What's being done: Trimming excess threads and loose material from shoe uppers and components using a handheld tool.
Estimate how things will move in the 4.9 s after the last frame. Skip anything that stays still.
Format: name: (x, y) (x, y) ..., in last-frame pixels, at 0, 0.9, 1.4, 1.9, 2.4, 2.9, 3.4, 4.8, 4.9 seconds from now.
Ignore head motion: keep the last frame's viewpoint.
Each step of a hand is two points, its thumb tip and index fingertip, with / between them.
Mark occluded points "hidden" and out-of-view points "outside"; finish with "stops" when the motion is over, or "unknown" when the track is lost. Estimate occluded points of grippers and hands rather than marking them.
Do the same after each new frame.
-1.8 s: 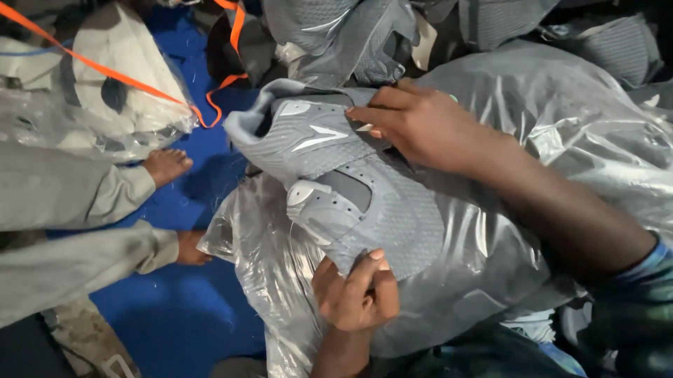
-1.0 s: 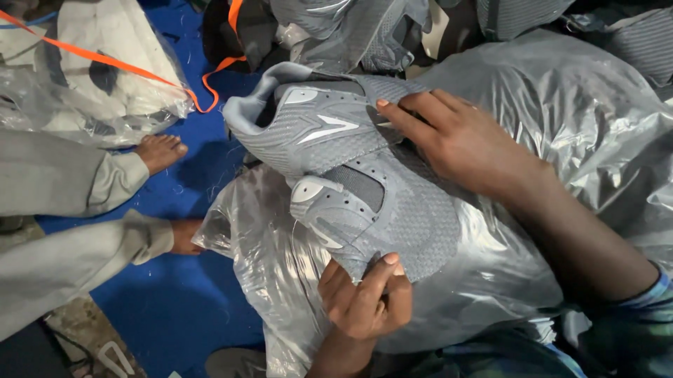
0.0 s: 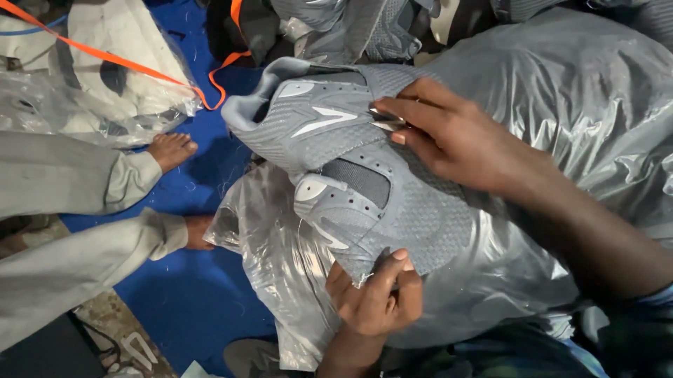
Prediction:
green-handled thread snips: (391, 120) (361, 110) (400, 130) (390, 139) (468, 156) (564, 190) (533, 170) (463, 210) (461, 210)
gray knit shoe upper: (389, 210) (350, 199) (348, 200) (346, 200) (376, 187) (455, 153) (441, 163) stops
gray knit shoe upper: (310, 113) (295, 108) (292, 110) (287, 107) (300, 70) (257, 83) stops
left hand: (396, 258)/(400, 251) (355, 257)/(338, 256) (358, 259)/(346, 258) (362, 266)/(345, 268) (376, 279)/(358, 279) (398, 243)/(390, 210) (415, 222)/(394, 204) (443, 224)/(440, 221) (442, 225)/(440, 222)
right hand: (392, 141)/(374, 106) (365, 115)/(357, 107) (355, 102)/(355, 114) (343, 106)/(342, 126) (424, 98)/(408, 116) (541, 171)/(547, 119) (497, 179)/(517, 115) (474, 235)/(475, 212) (475, 234)/(476, 212)

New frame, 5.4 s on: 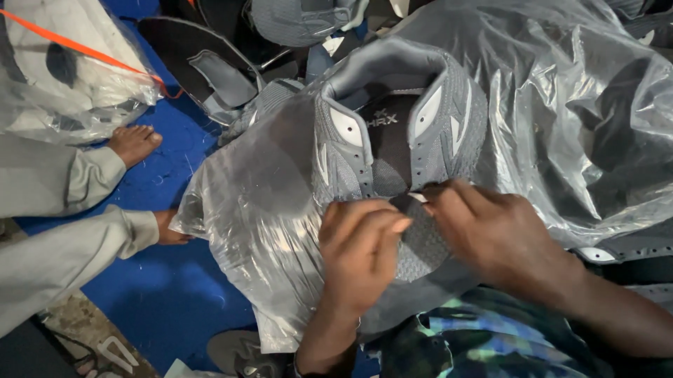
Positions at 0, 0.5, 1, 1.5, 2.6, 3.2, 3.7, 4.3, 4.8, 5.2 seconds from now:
green-handled thread snips: (423, 196) (424, 203) (389, 209) (395, 206) (423, 200) (471, 167) (473, 180) (388, 234) (378, 229) (398, 217)
gray knit shoe upper: (400, 149) (401, 159) (399, 156) (401, 153) (400, 157) (425, 147) (414, 153) stops
left hand: (386, 219)/(385, 217) (360, 211)/(359, 197) (365, 213)/(363, 208) (318, 230)/(311, 225) (346, 209)/(324, 207) (307, 222)/(281, 213) (389, 230)/(368, 228) (368, 238)/(358, 234) (369, 249)/(359, 241) (361, 237)/(340, 219)
right hand: (438, 223)/(439, 207) (435, 223)/(444, 210) (402, 230)/(397, 198) (412, 225)/(413, 207) (407, 227)/(413, 172) (439, 178)/(445, 131) (439, 188)/(450, 144) (409, 255)/(394, 229) (408, 250)/(390, 228) (401, 237)/(401, 214)

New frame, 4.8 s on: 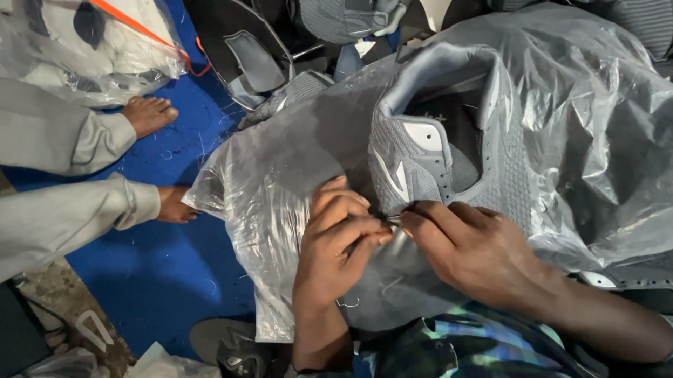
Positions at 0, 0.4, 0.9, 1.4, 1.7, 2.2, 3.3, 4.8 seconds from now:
green-handled thread snips: (397, 218) (422, 208) (420, 206) (391, 223) (391, 223) hidden hidden (474, 184)
gray knit shoe upper: (450, 147) (450, 145) (443, 147) (443, 148) (445, 144) (443, 144) (422, 145) (428, 146)
left hand: (388, 236)/(380, 226) (382, 223)/(364, 202) (390, 227)/(378, 225) (379, 234)/(368, 230) (380, 242)/(368, 240) (418, 171)/(372, 102) (296, 103)/(255, 38) (472, 163)/(463, 161)
right hand: (425, 242)/(412, 218) (421, 228)/(425, 204) (422, 227)/(427, 196) (421, 248)/(408, 220) (425, 251)/(406, 222) (415, 250)/(399, 218) (447, 253)/(419, 220) (469, 198)/(480, 187)

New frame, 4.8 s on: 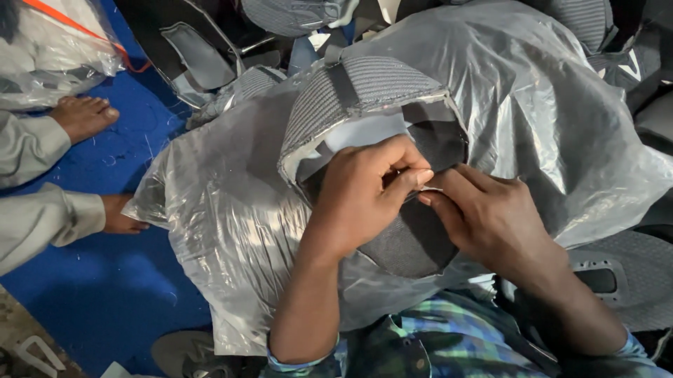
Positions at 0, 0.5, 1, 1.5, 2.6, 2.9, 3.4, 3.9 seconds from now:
green-handled thread snips: (431, 188) (432, 190) (408, 195) (408, 199) (493, 177) (497, 157) (505, 156) (356, 148)
gray knit shoe upper: (384, 152) (379, 154) (381, 155) (377, 154) (386, 163) (408, 167) (420, 163) (404, 180)
left hand: (426, 169)/(417, 167) (367, 195)/(388, 167) (370, 187)/(372, 185) (388, 192)/(385, 190) (303, 147)/(295, 83) (330, 162)/(305, 95) (304, 134)/(298, 131) (338, 151)/(335, 148)
right hand: (426, 202)/(437, 191) (422, 208)/(432, 182) (406, 216)/(412, 194) (402, 212)/(408, 192) (460, 196)/(484, 146) (460, 151)/(483, 97) (464, 158)/(504, 95) (360, 160)/(339, 117)

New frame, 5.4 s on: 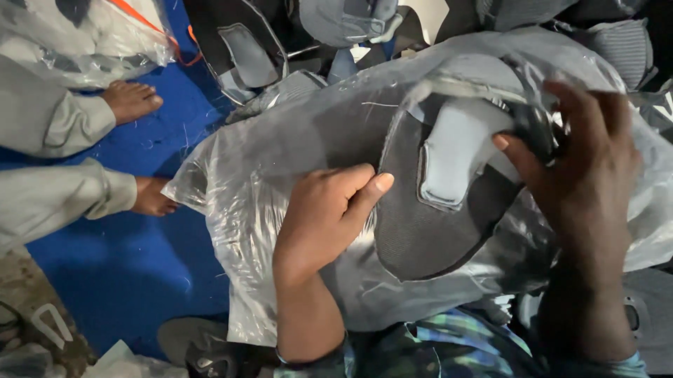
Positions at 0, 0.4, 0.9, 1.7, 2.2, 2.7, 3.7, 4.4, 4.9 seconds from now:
green-handled thread snips: (557, 126) (547, 136) (540, 192) (512, 204) (498, 211) (532, 147) (474, 131) (529, 137) (541, 94)
gray knit shoe upper: (457, 168) (443, 165) (421, 154) (409, 159) (376, 152) (353, 106) (348, 69) (461, 61) (446, 100)
left hand: (391, 177)/(355, 198) (335, 134)/(247, 98) (341, 144)/(327, 97) (327, 139)/(313, 97) (295, 146)/(277, 104) (251, 141)/(214, 105) (360, 153)/(337, 115) (376, 180)/(397, 161) (365, 178)/(380, 152)
right hand: (499, 142)/(553, 89) (511, 141)/(532, 103) (499, 170)/(518, 146) (485, 260)/(448, 248) (497, 243)/(477, 225) (498, 153)/(498, 98) (447, 115)/(430, 80) (537, 107)/(521, 112) (523, 99)/(503, 78)

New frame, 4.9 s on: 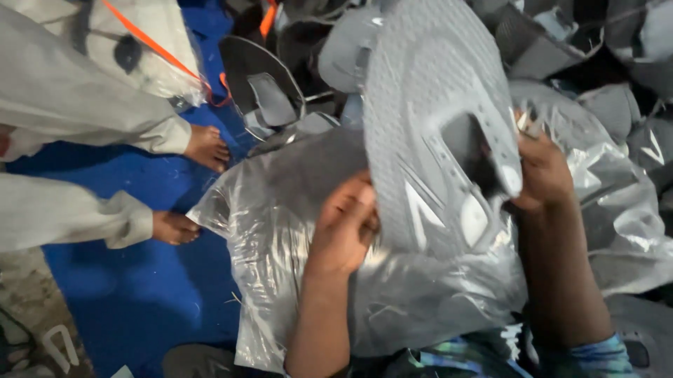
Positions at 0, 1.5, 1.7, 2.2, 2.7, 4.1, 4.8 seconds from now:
green-handled thread snips: (525, 128) hidden hidden hidden (380, 91) (518, 255) (550, 179)
gray knit shoe upper: (347, 53) (347, 53) (347, 53) (357, 51) (365, 77) (486, 283) (481, 297)
left hand: (371, 195)/(384, 174) (356, 163)/(350, 122) (353, 165)/(348, 126) (347, 171)/(343, 135) (347, 167)/(349, 136) (428, 227)/(388, 123) (441, 247)/(415, 138)

